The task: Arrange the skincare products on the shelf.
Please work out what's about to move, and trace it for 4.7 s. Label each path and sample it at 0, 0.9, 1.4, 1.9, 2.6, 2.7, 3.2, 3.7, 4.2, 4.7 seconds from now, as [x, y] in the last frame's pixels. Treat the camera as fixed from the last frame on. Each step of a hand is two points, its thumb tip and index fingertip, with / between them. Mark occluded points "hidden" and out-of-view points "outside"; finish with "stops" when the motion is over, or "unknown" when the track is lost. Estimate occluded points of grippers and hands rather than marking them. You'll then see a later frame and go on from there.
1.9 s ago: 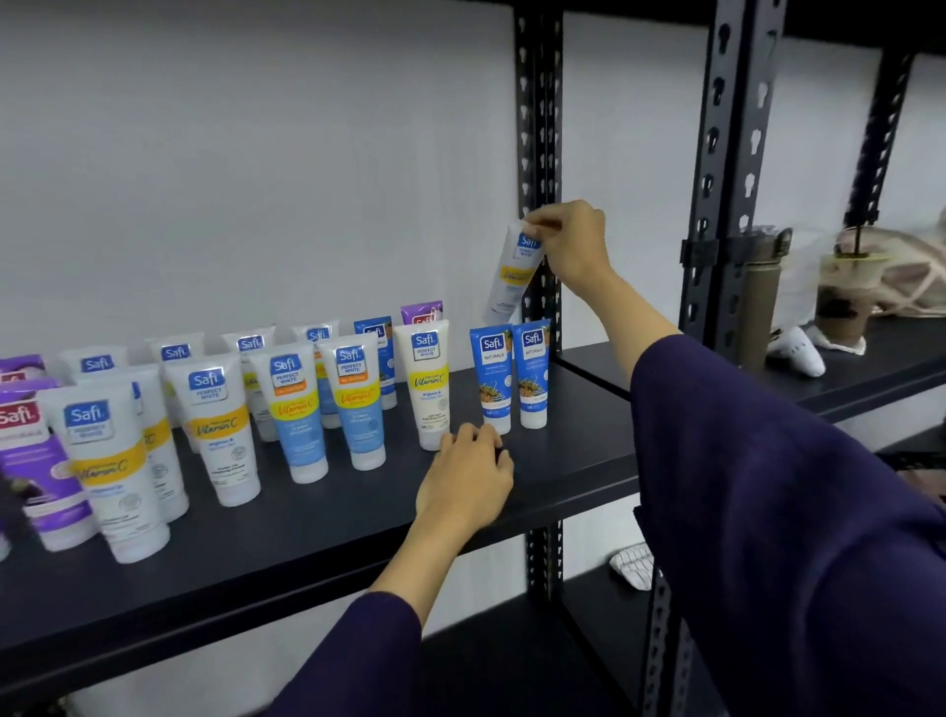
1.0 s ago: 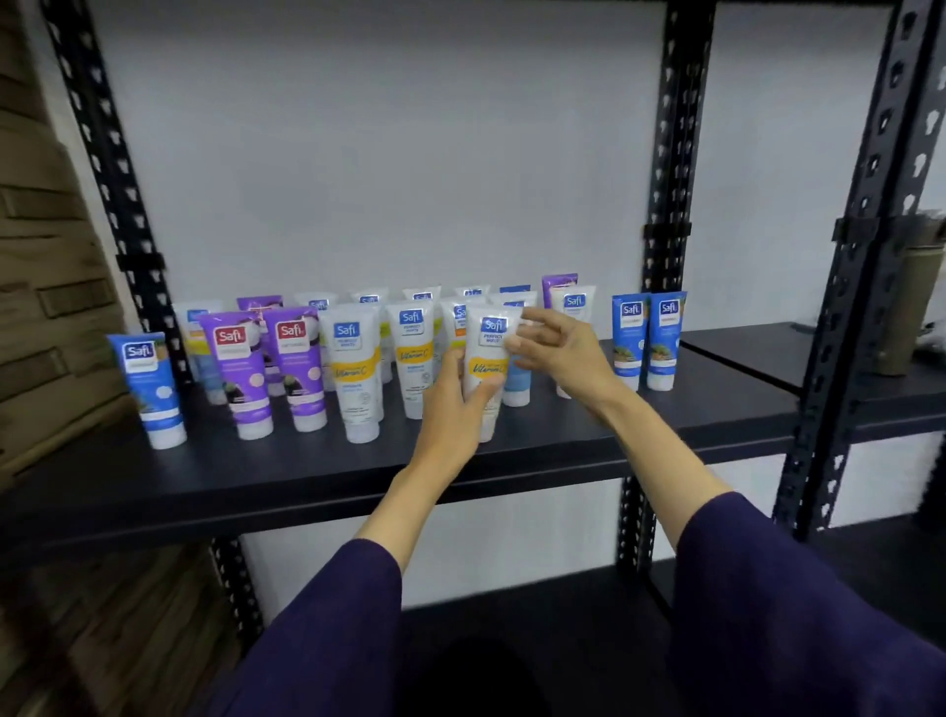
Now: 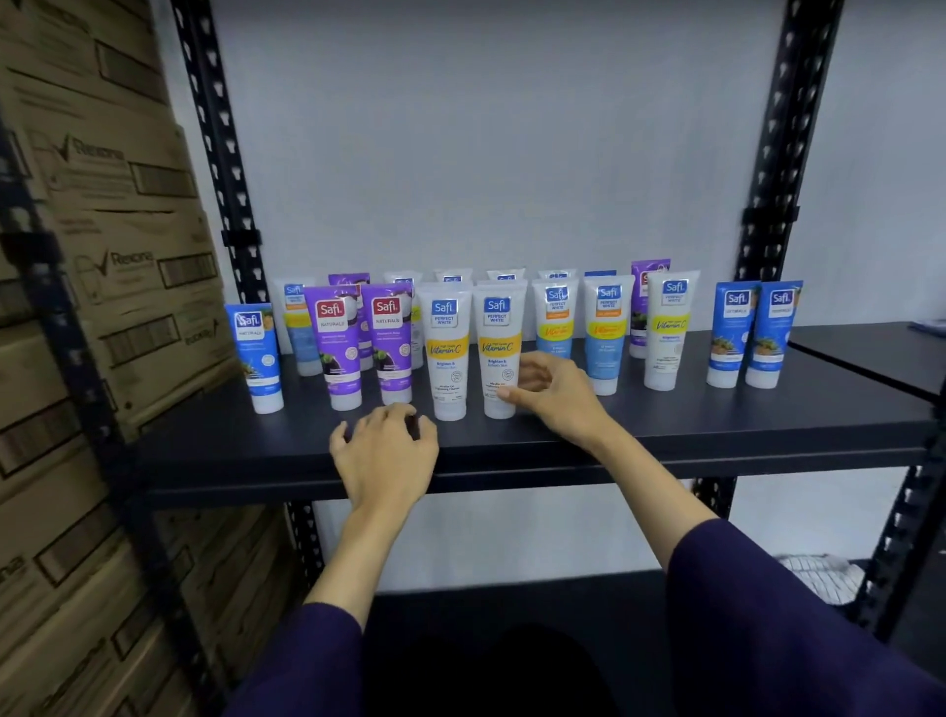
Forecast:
small blue Safi tube: [600, 273] [600, 273] [600, 273] [600, 273] [603, 289] [605, 287] [637, 169] [639, 261] [635, 349] [625, 348]
purple Safi tube: [643, 303] [643, 303] [643, 303] [643, 303] [652, 274] [653, 274] [708, 168] [733, 261] [708, 342] [703, 344]
left hand: [418, 414]/[408, 406] [458, 399]/[424, 389] [546, 275]/[538, 265] [626, 227]/[621, 216] [608, 287]/[609, 279] [611, 281]/[612, 274] [633, 125]/[647, 118] [650, 206]/[669, 187] [639, 309]/[651, 280] [648, 378]/[614, 328]
right hand: [497, 390]/[503, 361] [502, 380]/[521, 358] [601, 281]/[602, 273] [667, 224]/[661, 214] [650, 275]/[645, 269] [650, 274]/[647, 268] [722, 120]/[721, 115] [730, 194]/[725, 182] [704, 289]/[698, 270] [673, 374]/[695, 341]

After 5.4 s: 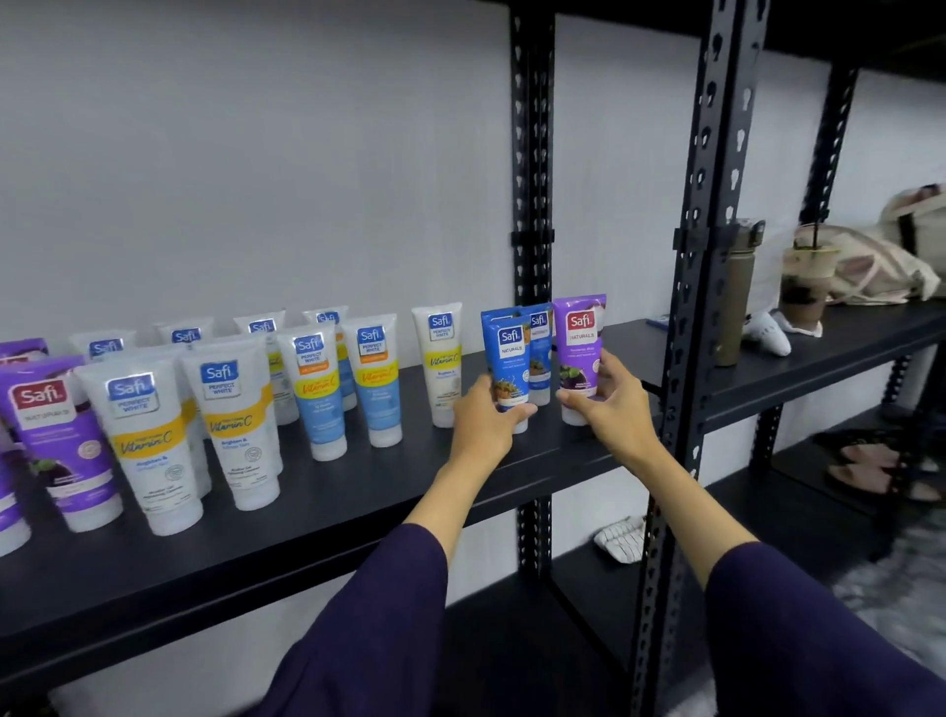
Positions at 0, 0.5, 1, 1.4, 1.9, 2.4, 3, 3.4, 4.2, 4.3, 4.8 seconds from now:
purple Safi tube: [578, 358] [574, 358] [291, 382] outside outside outside outside stops
white tube with lemon-yellow band: [266, 340] [266, 340] [266, 340] [266, 340] [266, 340] [266, 340] [266, 340] [266, 340] [266, 340] [261, 330] [260, 314]
white and light-blue tube: [334, 337] [334, 337] [334, 337] [334, 337] [334, 337] [334, 337] [334, 337] [334, 337] [334, 337] [320, 320] [326, 299]
left hand: [534, 406]/[512, 381] [520, 411]/[499, 392] [200, 486]/[201, 490] outside outside outside outside [31, 306]/[55, 296] [280, 310]/[286, 291] [279, 321]/[290, 308] [255, 290]/[269, 286]
right hand: [558, 393]/[578, 354] [554, 391]/[577, 362] [259, 445]/[308, 390] outside outside outside outside [142, 302]/[161, 280] [325, 309]/[319, 294] [326, 322]/[321, 312] [332, 285]/[333, 278]

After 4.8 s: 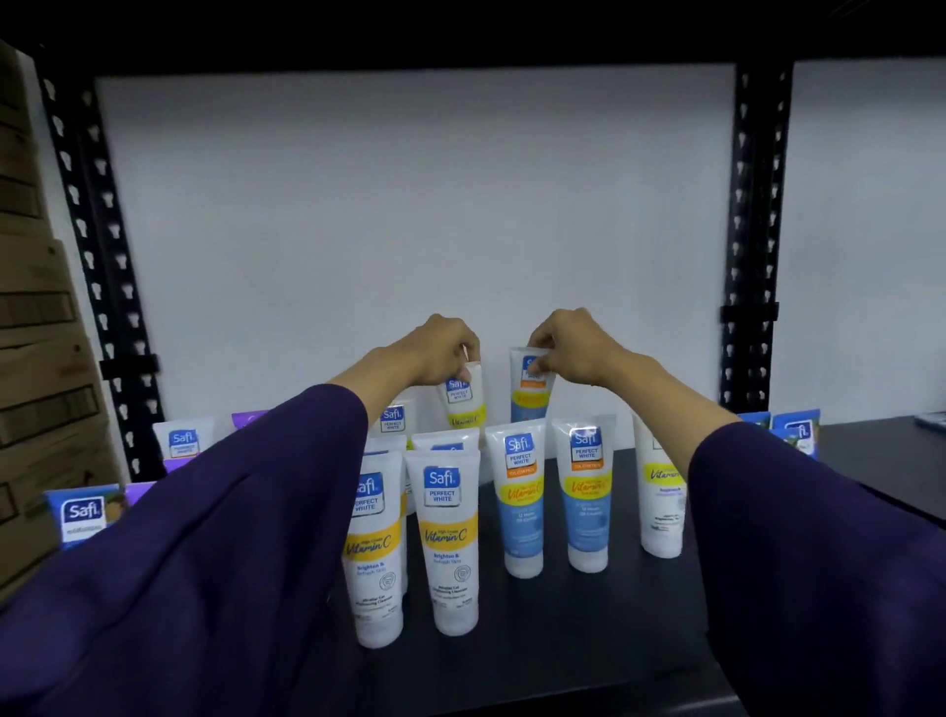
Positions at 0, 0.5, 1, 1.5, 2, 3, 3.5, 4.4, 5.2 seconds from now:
white tube with lemon-yellow band: [463, 399] [485, 292] [588, 558] [598, 584] [595, 581] [561, 579] [580, 608] [694, 656] [783, 602]
white and light-blue tube: [531, 389] [583, 287] [674, 505] [657, 542] [649, 530] [615, 517] [614, 523] [525, 533] [525, 533]
left hand: [458, 373]/[470, 369] [448, 218]/[473, 210] [569, 432]/[603, 419] [592, 494]/[546, 418] [615, 588]/[579, 534] [588, 600]/[546, 545] [607, 599]/[562, 541] [686, 616]/[645, 546] [665, 605]/[644, 610]
right hand: [532, 370]/[532, 363] [607, 223]/[587, 210] [675, 426]/[649, 405] [650, 480]/[659, 410] [629, 571]/[637, 514] [610, 589]/[616, 527] [608, 597]/[612, 534] [693, 498]/[655, 501] [705, 573]/[745, 524]

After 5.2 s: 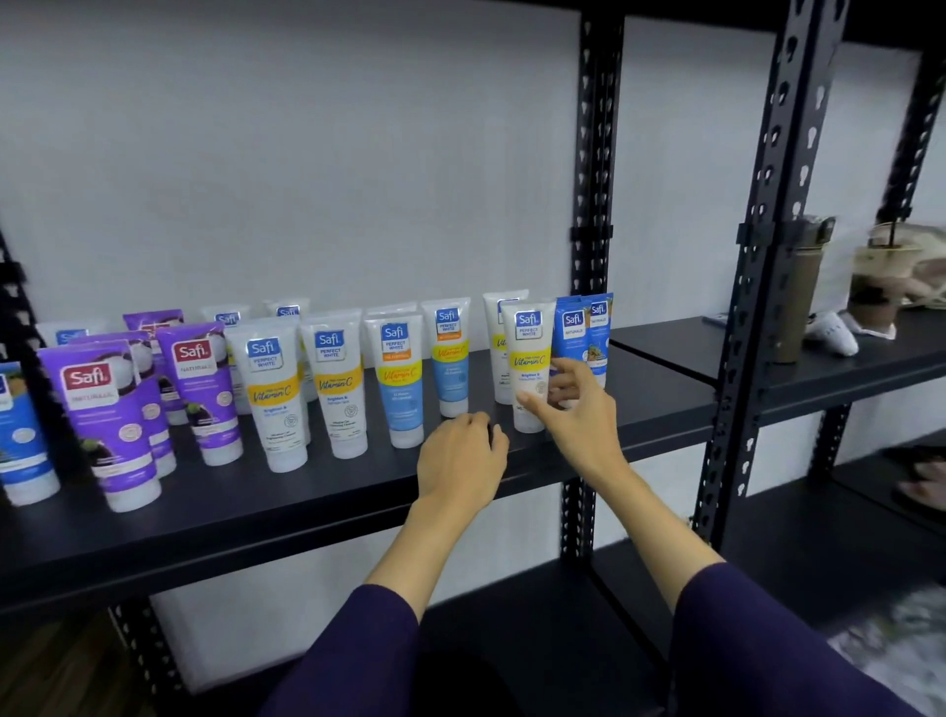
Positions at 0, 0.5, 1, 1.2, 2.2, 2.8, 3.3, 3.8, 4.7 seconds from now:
white tube with lemon-yellow band: [228, 319] [228, 319] [228, 319] [228, 319] [228, 319] [226, 329] [242, 230] [306, 189] [467, 380]
white tube with lemon-yellow band: [288, 309] [288, 309] [288, 309] [288, 309] [288, 309] [285, 318] [311, 231] [397, 191] [511, 371]
left hand: [496, 418]/[487, 430] [496, 418]/[487, 426] [491, 411]/[486, 414] [466, 366]/[466, 365] [227, 284]/[235, 269] [222, 322]/[222, 313] [215, 195]/[222, 185] [268, 103]/[282, 102] [467, 341]/[450, 301]
right hand: [520, 394]/[549, 363] [516, 402]/[539, 382] [525, 401]/[537, 394] [499, 360]/[503, 354] [273, 292]/[271, 272] [288, 321]/[290, 309] [316, 187]/[315, 183] [406, 119]/[396, 119] [511, 327]/[517, 281]

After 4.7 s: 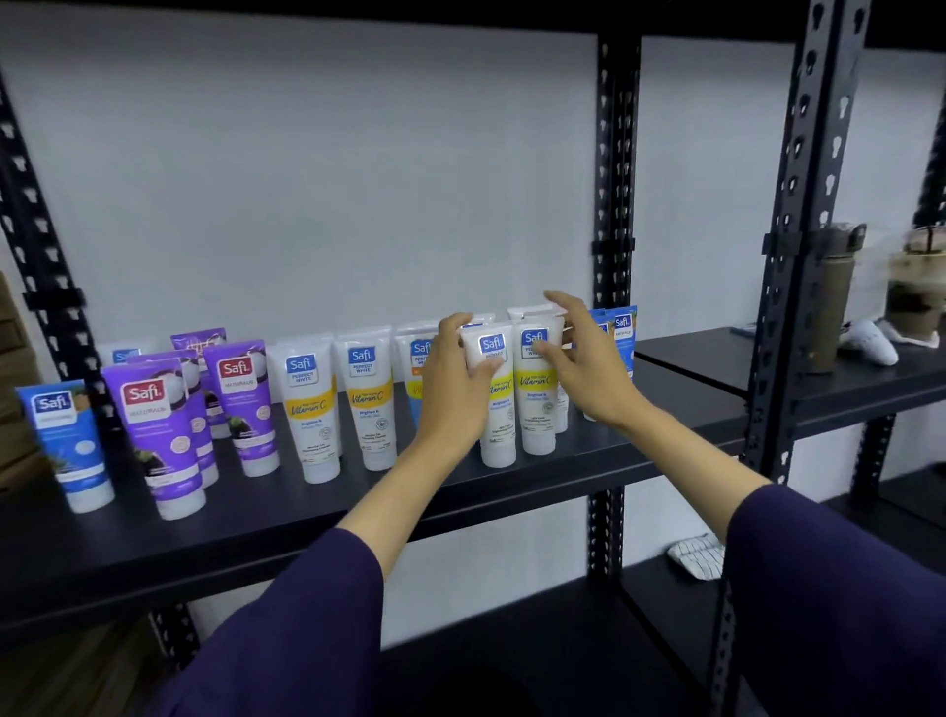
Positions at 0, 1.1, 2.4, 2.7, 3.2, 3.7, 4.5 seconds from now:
small blue Safi tube: [602, 327] [602, 327] [603, 353] [600, 351] [607, 348] [625, 349] [630, 346]
small blue Safi tube: [624, 340] [624, 340] [623, 346] [625, 344] [652, 345] stops
small blue Safi tube: [572, 350] [572, 350] [575, 339] [573, 337] [581, 335] [598, 335] [604, 337]
left hand: [494, 355]/[476, 317] [506, 424]/[488, 397] [625, 397]/[581, 381] [612, 389]/[566, 373] [621, 387]/[584, 371] [640, 386]/[605, 378] [585, 407]/[583, 392]
right hand: [536, 342]/[541, 296] [528, 416]/[544, 389] [611, 388]/[630, 356] [614, 383]/[625, 361] [644, 377]/[654, 354] [645, 378]/[653, 359] [620, 382]/[623, 375]

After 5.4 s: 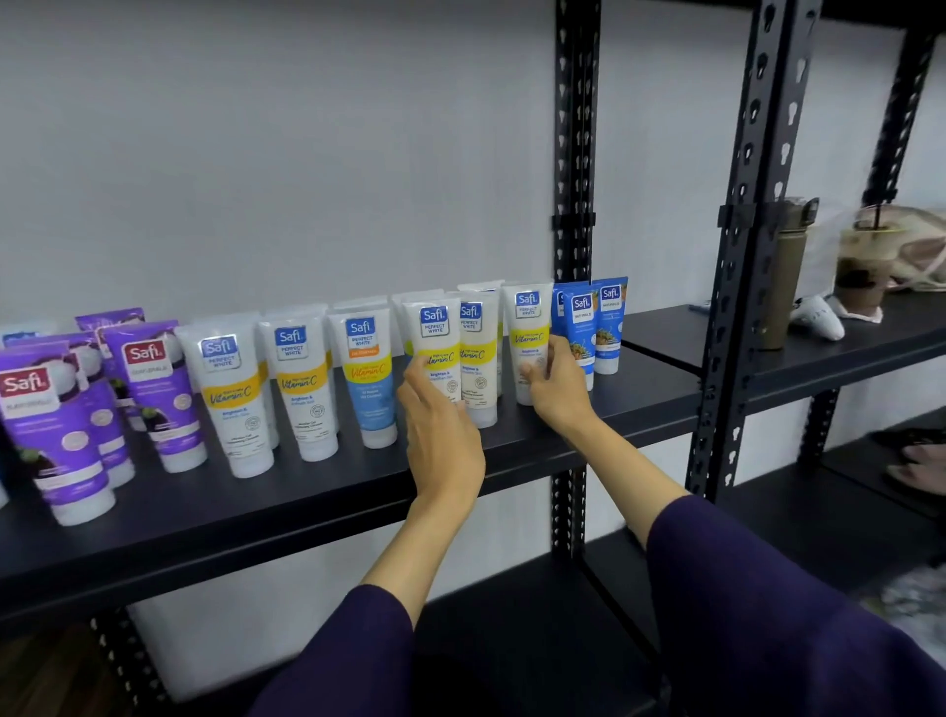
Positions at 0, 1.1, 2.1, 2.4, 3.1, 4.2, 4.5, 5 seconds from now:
white tube with lemon-yellow band: [528, 340] [531, 331] [517, 323] [517, 323] [517, 323] hidden hidden hidden
white tube with lemon-yellow band: [436, 361] [442, 357] [485, 351] [490, 349] [495, 344] [489, 319] [489, 319] hidden
white tube with lemon-yellow band: [477, 358] [477, 358] [542, 344] [542, 344] [547, 336] [547, 321] [547, 321] hidden
left hand: [459, 400]/[420, 353] [462, 397]/[415, 349] [500, 398]/[471, 327] [504, 400]/[474, 325] [510, 394]/[474, 317] [190, 252]/[205, 255] [54, 247]/[71, 251] [40, 319]/[54, 295]
right hand: [525, 363]/[535, 340] [531, 379]/[540, 361] [536, 377]/[556, 324] [516, 388]/[556, 345] [528, 380]/[559, 339] [276, 244]/[279, 238] [145, 254]/[152, 250] [101, 315]/[93, 294]

